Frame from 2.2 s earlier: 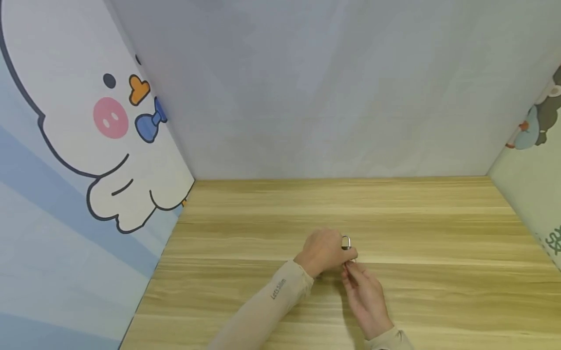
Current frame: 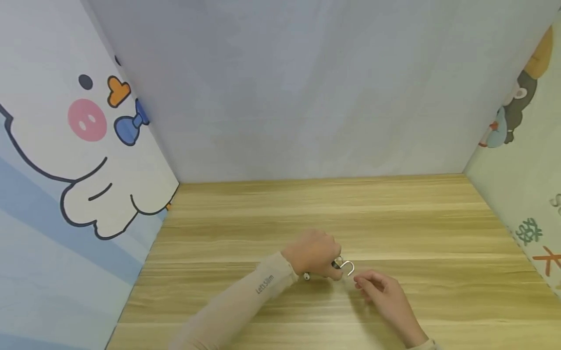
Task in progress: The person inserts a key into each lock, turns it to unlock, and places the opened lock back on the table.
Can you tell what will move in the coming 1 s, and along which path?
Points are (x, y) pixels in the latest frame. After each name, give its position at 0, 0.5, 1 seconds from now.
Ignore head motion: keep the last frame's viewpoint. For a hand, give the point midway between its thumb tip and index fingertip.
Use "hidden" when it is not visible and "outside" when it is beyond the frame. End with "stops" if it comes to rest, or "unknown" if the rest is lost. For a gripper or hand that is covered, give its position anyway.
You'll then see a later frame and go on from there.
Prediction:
large padlock with silver shackle: (339, 264) (360, 260) (371, 263)
left hand: (326, 262) (348, 257) (361, 261)
right hand: (348, 272) (357, 277) (363, 285)

